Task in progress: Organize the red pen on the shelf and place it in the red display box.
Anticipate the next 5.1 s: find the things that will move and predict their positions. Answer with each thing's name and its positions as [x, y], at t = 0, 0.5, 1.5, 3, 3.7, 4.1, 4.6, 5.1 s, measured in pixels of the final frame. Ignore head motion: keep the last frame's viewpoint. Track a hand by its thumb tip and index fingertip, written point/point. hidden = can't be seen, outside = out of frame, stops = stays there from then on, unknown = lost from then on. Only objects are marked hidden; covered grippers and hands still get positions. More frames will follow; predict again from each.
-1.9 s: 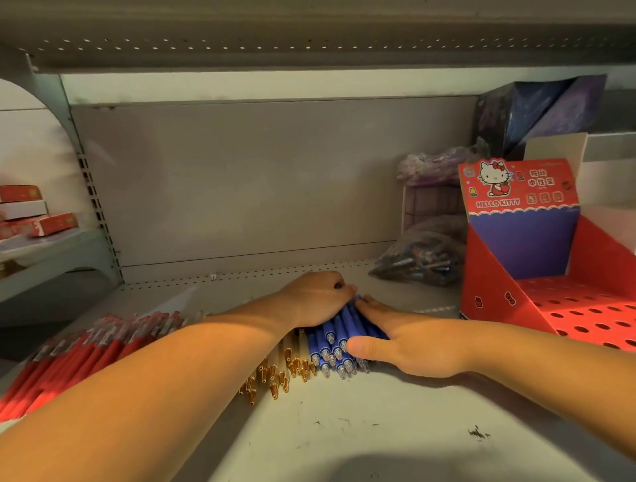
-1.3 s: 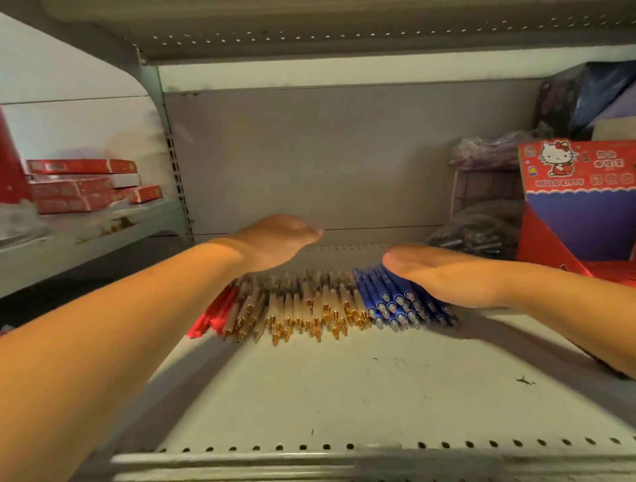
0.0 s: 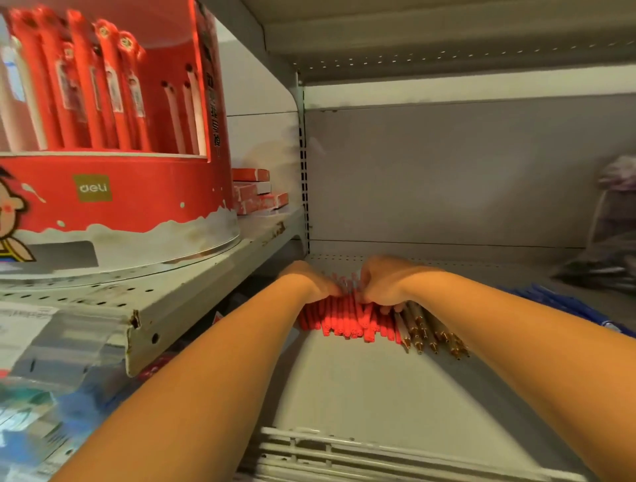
bunch of red pens: [323, 310] [334, 308] [346, 312] [361, 254] [433, 311] [488, 347] [402, 311] [338, 295]
red pen with clear cap: hidden hidden hidden [400, 225] [440, 186] [449, 232] [416, 276] [403, 267]
left hand: [347, 292]/[319, 290] [345, 293]/[340, 301] [332, 309]/[330, 311] [358, 261]/[356, 264] [436, 315]/[431, 308] [455, 337]/[443, 328] [372, 281]/[369, 275] [364, 247]/[345, 254]
right hand: [362, 295]/[369, 303] [360, 289]/[357, 291] [370, 295]/[350, 304] [402, 213]/[392, 222] [411, 191]/[417, 215] [434, 259]/[450, 276] [408, 308]/[403, 300] [390, 293]/[402, 304]

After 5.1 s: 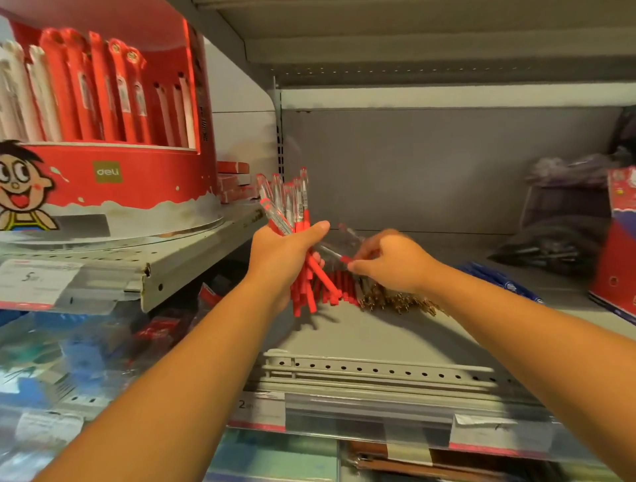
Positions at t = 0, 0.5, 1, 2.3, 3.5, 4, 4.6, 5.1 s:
bunch of red pens: [296, 244] [390, 240] outside outside outside [624, 216] [635, 217] outside
red pen with clear cap: [358, 242] [450, 220] outside outside hidden outside stops
left hand: [325, 224]/[310, 230] [430, 217]/[417, 221] outside outside outside outside outside outside
right hand: [347, 263]/[357, 272] [434, 241]/[416, 240] outside outside outside outside outside outside/[629, 215]

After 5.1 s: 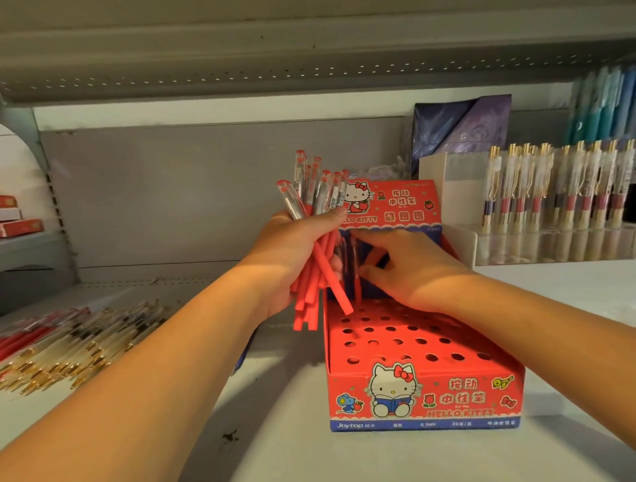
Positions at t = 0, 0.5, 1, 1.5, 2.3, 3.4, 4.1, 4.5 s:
bunch of red pens: [316, 241] [326, 251] [304, 238] [309, 236] [318, 244] [315, 247] [317, 249] [321, 250]
red pen with clear cap: hidden [356, 237] [381, 233] [379, 251] [376, 268] stops
red pen with clear cap: hidden hidden hidden hidden hidden [396, 251] [392, 264] [393, 266]
left hand: [349, 208]/[335, 231] [369, 222]/[359, 247] [335, 205]/[325, 226] [339, 198]/[328, 227] [353, 206]/[344, 235] [347, 210]/[339, 237] [362, 202]/[350, 238] [360, 196]/[358, 233]
right hand: [359, 261]/[337, 234] [357, 202]/[365, 205] [377, 201]/[395, 169] [370, 229]/[388, 200] [374, 224]/[364, 218] [395, 206]/[390, 179] [381, 235]/[388, 222] [396, 243]/[393, 239]

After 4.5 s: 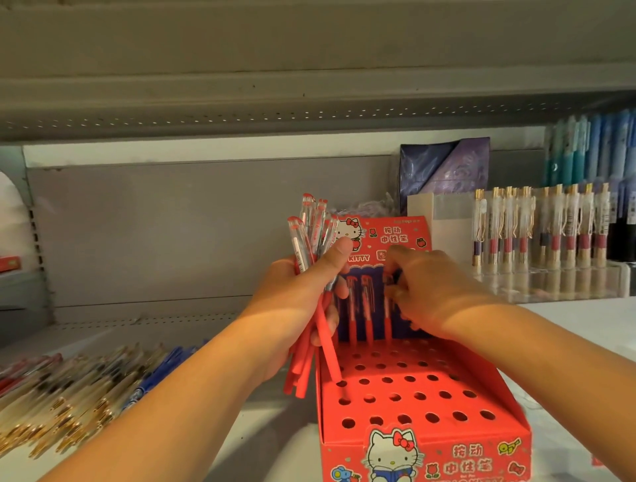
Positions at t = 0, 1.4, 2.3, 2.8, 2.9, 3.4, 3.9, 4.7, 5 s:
bunch of red pens: [312, 295] [314, 295] [317, 300] [319, 300] [323, 300] [326, 305] [321, 318] [313, 305] [314, 305]
red pen with clear cap: hidden [402, 282] [405, 291] [407, 308] [407, 308] [412, 311] stops
red pen with clear cap: hidden hidden hidden hidden hidden hidden [373, 252] [421, 289] [421, 293]
left hand: [351, 242]/[349, 276] [349, 263]/[341, 289] [351, 264]/[344, 294] [361, 261]/[347, 293] [371, 259]/[347, 297] [382, 271]/[352, 301] [371, 297]/[354, 314] [351, 276]/[336, 296] [353, 275]/[338, 298]
right hand: [388, 282]/[385, 278] [399, 232]/[373, 214] [420, 252]/[389, 232] [422, 279]/[397, 269] [418, 279]/[393, 267] [347, 241]/[347, 217] [397, 215]/[394, 200] [405, 245]/[390, 237] [415, 255]/[400, 241]

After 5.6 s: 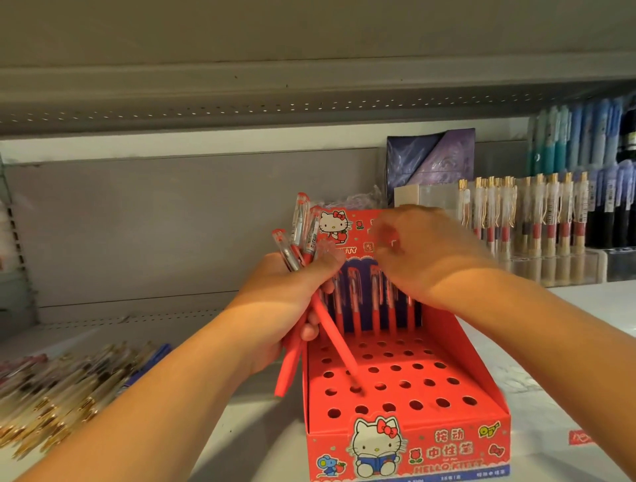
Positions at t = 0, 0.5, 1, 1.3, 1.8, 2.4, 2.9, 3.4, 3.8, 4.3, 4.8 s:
bunch of red pens: [300, 293] [285, 283] [289, 289] [281, 282] [284, 282] [289, 281] [306, 293] [275, 276] [285, 280] [289, 278] [303, 288]
red pen with clear cap: hidden [314, 279] [334, 251] [340, 255] [334, 294] [322, 314] stops
red pen with clear cap: hidden hidden hidden hidden hidden hidden [321, 309] [354, 275] [349, 294] [338, 316] [336, 328]
left hand: [347, 250]/[328, 282] [327, 216]/[320, 255] [339, 232]/[329, 268] [314, 246]/[301, 255] [314, 245]/[305, 256] [323, 235]/[319, 255] [337, 245]/[347, 273] [296, 226]/[308, 246] [311, 236]/[306, 254] [318, 228]/[321, 248] [340, 243]/[349, 267]
right hand: [376, 244]/[370, 243] [322, 297]/[311, 244] [329, 263]/[318, 221] [340, 271]/[320, 249] [324, 297]/[329, 234] [341, 270]/[316, 261] [339, 243]/[332, 234] [377, 216]/[368, 203] [356, 241]/[342, 230] [342, 276]/[330, 280] [333, 251]/[325, 241]

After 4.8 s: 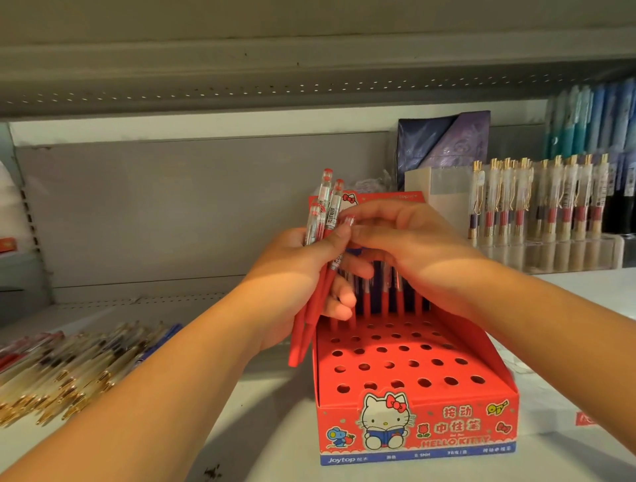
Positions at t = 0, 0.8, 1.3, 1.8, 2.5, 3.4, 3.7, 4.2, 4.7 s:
bunch of red pens: [314, 268] [295, 257] [310, 251] [332, 266] [318, 253] [325, 255] [334, 261] [338, 278] [349, 277]
red pen with clear cap: [328, 278] [371, 266] [368, 294] stops
red pen with clear cap: hidden hidden hidden [347, 246] [385, 258] [387, 289] stops
red pen with clear cap: hidden hidden hidden hidden hidden [334, 240] [345, 248] [376, 240] [402, 269]
left hand: [351, 223]/[360, 248] [319, 223]/[321, 233] [327, 218]/[334, 223] [358, 236]/[368, 246] [334, 223]/[351, 232] [337, 214]/[354, 215] [352, 226]/[370, 236] [355, 228]/[374, 236] [359, 234]/[360, 221]
right hand: [344, 232]/[336, 222] [364, 217]/[367, 204] [362, 241]/[363, 239] [360, 196]/[361, 190] [368, 215]/[372, 191] [375, 240]/[394, 249] [372, 196]/[358, 187] [374, 184]/[382, 165] [383, 227]/[387, 209]

